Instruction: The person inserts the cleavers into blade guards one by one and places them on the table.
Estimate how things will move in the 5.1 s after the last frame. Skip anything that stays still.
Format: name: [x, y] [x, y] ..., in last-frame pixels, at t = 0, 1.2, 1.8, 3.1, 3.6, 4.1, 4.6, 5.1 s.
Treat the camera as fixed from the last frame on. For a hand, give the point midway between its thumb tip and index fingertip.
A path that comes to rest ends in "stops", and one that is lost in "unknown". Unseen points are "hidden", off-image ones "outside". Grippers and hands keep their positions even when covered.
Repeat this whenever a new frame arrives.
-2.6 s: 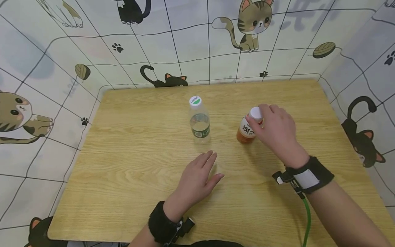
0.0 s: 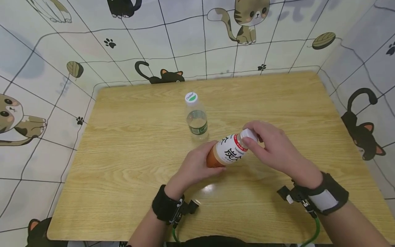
tea bottle with white and red label: [229, 150] [227, 149] [226, 148] [227, 144] [227, 144] [224, 141] [228, 136] [236, 132]
plain white bottle cap: [249, 137] [247, 137] [247, 138] [249, 134] [253, 134] [261, 139] [259, 158] [259, 162]
left hand: [227, 158] [223, 155] [220, 154] [221, 150] [220, 150] [220, 147] [227, 142] [237, 137]
right hand: [246, 136] [243, 138] [244, 135] [249, 138] [250, 136] [260, 141] [260, 160] [261, 165]

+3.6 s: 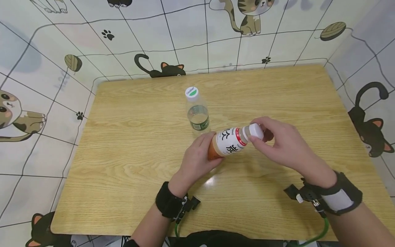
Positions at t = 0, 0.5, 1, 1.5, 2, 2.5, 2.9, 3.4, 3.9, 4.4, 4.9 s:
tea bottle with white and red label: [230, 141] [226, 137] [230, 132] [238, 128] [243, 123] [245, 123] [247, 122] [247, 122] [246, 122] [239, 124] [239, 124]
plain white bottle cap: [256, 132] [264, 137] [262, 155] [262, 160] stops
left hand: [222, 147] [222, 144] [229, 138] [240, 133] [246, 128] [249, 127] [249, 127] [249, 127] [246, 126] [230, 134] [207, 139]
right hand: [253, 134] [264, 138] [263, 157] [264, 162] [263, 162] [264, 164] [264, 164] [264, 164] [263, 164] [262, 159] [251, 153]

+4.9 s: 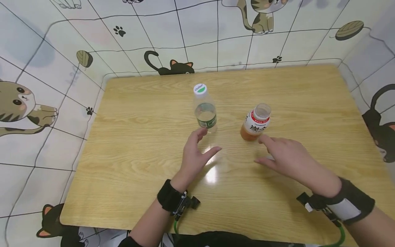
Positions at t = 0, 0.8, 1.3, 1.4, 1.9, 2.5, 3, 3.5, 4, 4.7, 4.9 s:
clear water bottle with green label: [206, 112] [207, 113] [207, 111] [209, 110] [218, 116] [220, 122] [222, 130] [221, 132] [218, 124] [220, 127] [219, 128]
white bottle cap with green logo: [200, 89] [200, 89] [205, 87] [211, 87] [239, 106] [254, 115] [255, 119] [251, 124] [255, 117] [256, 119] [256, 120]
left hand: [216, 138] [208, 118] [214, 114] [215, 114] [216, 119] [214, 122] [220, 131] [219, 136] [211, 125] [214, 129] [215, 130]
right hand: [261, 153] [243, 138] [240, 130] [241, 127] [251, 113] [252, 117] [251, 120] [248, 124] [255, 113] [253, 118] [253, 120]

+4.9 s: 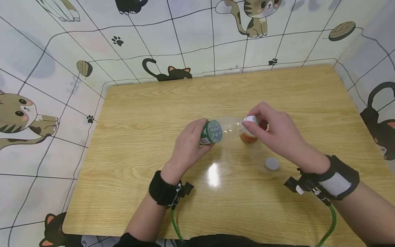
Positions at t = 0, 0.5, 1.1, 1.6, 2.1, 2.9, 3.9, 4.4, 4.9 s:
white bottle cap with green logo: [251, 122] [249, 123] [250, 122] [252, 123] [252, 123] [251, 122] [254, 122] [255, 122] [250, 133]
right hand: [249, 122] [247, 124] [252, 119] [252, 123] [251, 123] [252, 120] [251, 124] [253, 124] [249, 137]

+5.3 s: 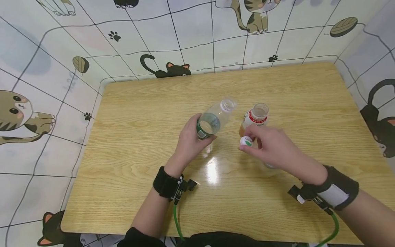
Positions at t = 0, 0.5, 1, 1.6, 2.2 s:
white bottle cap with green logo: [246, 142] [241, 153] [236, 157] [233, 160] [231, 161]
right hand: [245, 145] [240, 155] [237, 160] [234, 162] [233, 164]

